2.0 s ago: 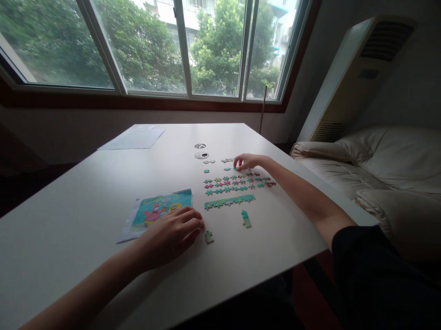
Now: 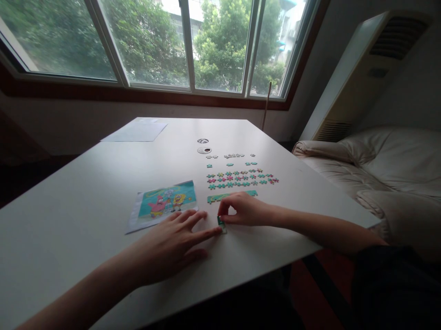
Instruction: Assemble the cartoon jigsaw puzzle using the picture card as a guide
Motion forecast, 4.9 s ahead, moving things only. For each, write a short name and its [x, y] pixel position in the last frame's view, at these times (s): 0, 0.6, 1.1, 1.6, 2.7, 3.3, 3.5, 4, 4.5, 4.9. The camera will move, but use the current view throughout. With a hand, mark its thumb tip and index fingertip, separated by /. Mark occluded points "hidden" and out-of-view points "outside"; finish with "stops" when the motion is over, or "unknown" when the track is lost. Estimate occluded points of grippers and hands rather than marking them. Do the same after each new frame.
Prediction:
short green strip of joined puzzle pieces: [249, 214] [249, 214] [247, 214] [256, 215] [255, 214] [253, 212] [253, 212] [257, 212] stops
pale green corner puzzle piece: [223, 230] [223, 230] [212, 232] [211, 232] [212, 231] [212, 232] [214, 234] stops
teal edge puzzle piece: [221, 221] [221, 221] [211, 223] [211, 222] [210, 222] [211, 222] [213, 223] [212, 224] stops
left hand: [204, 252]/[220, 231] [204, 251]/[220, 230] [206, 253]/[213, 238] [204, 230]/[211, 214] [204, 227]/[209, 221] [208, 231]/[209, 223] [210, 233]/[211, 224] [212, 237]/[211, 225] stops
right hand: [223, 220]/[221, 219] [229, 210]/[227, 211] [251, 216]/[249, 210] [255, 201]/[252, 199] [255, 211]/[251, 203] [254, 209]/[255, 206] [253, 209]/[253, 206] [257, 209]/[253, 205] stops

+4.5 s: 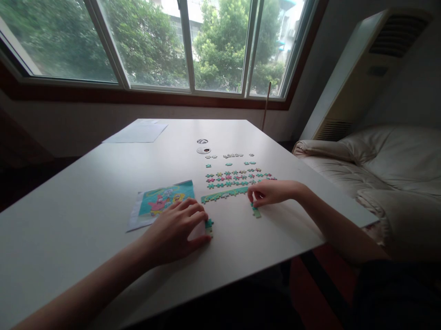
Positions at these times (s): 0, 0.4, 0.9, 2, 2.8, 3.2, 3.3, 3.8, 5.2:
teal edge puzzle piece: [229, 164] [229, 164] [229, 164] [229, 164] [228, 165] [230, 167] [230, 166] [221, 199] [210, 213]
left hand: [209, 236]/[209, 225] [209, 237]/[208, 224] [203, 216]/[204, 205] [201, 215]/[204, 205] [195, 222]/[199, 222] [184, 254]/[205, 229] [182, 257]/[205, 229] [184, 257]/[207, 226] [186, 257]/[208, 227]
right hand: [257, 208]/[254, 204] [256, 205]/[254, 203] [255, 195]/[248, 192] [254, 187]/[249, 186] [229, 170]/[227, 165] [229, 170]/[230, 167] [230, 170]/[228, 166] [221, 196]/[220, 196] [216, 203]/[215, 203]

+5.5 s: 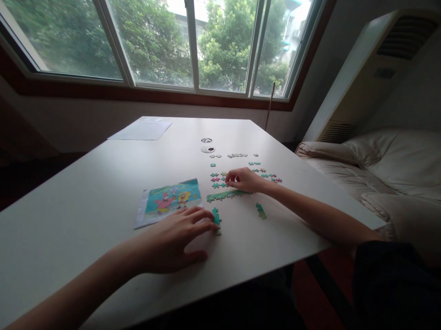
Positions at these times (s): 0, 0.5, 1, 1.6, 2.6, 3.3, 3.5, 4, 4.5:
pale green corner puzzle piece: [218, 232] [219, 234] [219, 234] [219, 234] [226, 240] [227, 240] [227, 241] [228, 240] [225, 243]
teal edge puzzle piece: [217, 222] [219, 223] [219, 223] [220, 222] [227, 229] [228, 229] [228, 229] [227, 230] [223, 232]
teal edge puzzle piece: [216, 213] [218, 214] [218, 214] [218, 213] [226, 218] [226, 219] [227, 219] [226, 221] [222, 223]
teal edge puzzle piece: [213, 165] [212, 165] [217, 167] [220, 167] [231, 208] [226, 211] [226, 212] [225, 213] [221, 214]
left hand: [203, 254]/[218, 233] [207, 255]/[221, 236] [207, 256]/[222, 236] [206, 256]/[221, 236] [215, 268]/[230, 243] [215, 268]/[231, 242] [215, 268]/[231, 241] [206, 236]/[217, 217] [201, 215]/[207, 203]
right hand: [229, 184]/[227, 184] [217, 167]/[208, 164] [217, 168]/[214, 167] [220, 170]/[218, 167] [231, 210]/[229, 206] [229, 210]/[226, 209] [228, 210]/[227, 209] [232, 212]/[231, 211] [227, 212]/[225, 212]

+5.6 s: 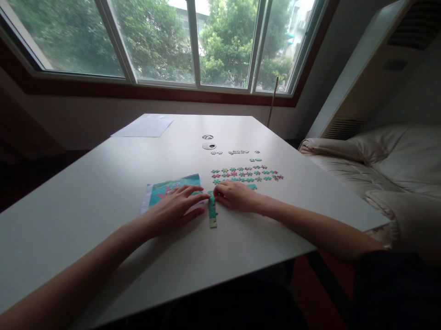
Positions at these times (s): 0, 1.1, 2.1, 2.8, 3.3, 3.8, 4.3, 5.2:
teal edge puzzle piece: [259, 159] [259, 159] [259, 159] [261, 160] [261, 160] [264, 183] [265, 189] [265, 189]
left hand: [203, 208]/[211, 199] [205, 208]/[208, 194] [210, 213]/[211, 195] [259, 247]/[267, 230] [265, 246]/[273, 228] stops
right hand: [216, 198]/[216, 198] [251, 191]/[246, 185] [260, 166]/[259, 163] [259, 163]/[259, 161] [259, 164]/[259, 161] [268, 186]/[264, 182] [255, 163]/[257, 162] [245, 159]/[250, 160]

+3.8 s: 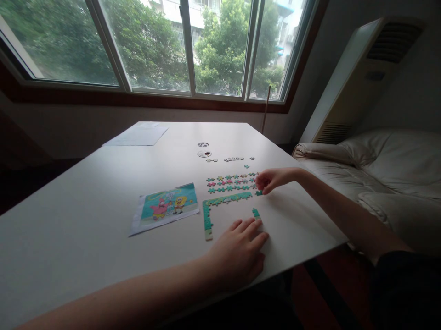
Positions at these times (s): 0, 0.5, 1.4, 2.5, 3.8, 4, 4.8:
teal edge puzzle piece: [247, 167] [247, 167] [245, 167] [244, 168] [255, 209] stops
right hand: [263, 195]/[260, 191] [250, 171]/[252, 170] [240, 167]/[246, 168] [241, 171]/[243, 167] [260, 199]/[259, 194] [263, 202]/[261, 196] [263, 203]/[263, 197]

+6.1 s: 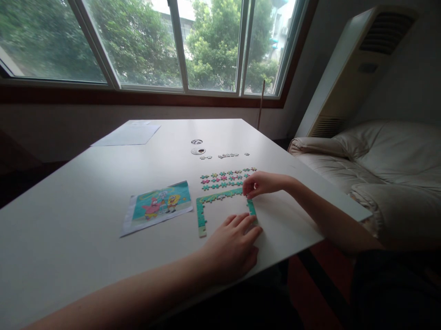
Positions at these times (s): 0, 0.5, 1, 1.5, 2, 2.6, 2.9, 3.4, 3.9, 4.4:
left hand: [255, 250]/[264, 233] [255, 250]/[262, 233] [258, 246]/[262, 229] [258, 247]/[263, 230] [258, 246]/[263, 229] [250, 242]/[255, 226] [213, 213]/[217, 200] [199, 225]/[199, 203] [200, 228]/[199, 203] [201, 229]/[199, 202]
right hand: [249, 200]/[246, 197] [247, 198]/[244, 195] [246, 195]/[245, 191] [246, 189]/[245, 189] [245, 191]/[244, 190] [248, 186]/[246, 185] [255, 207]/[244, 190] [254, 219]/[241, 192] stops

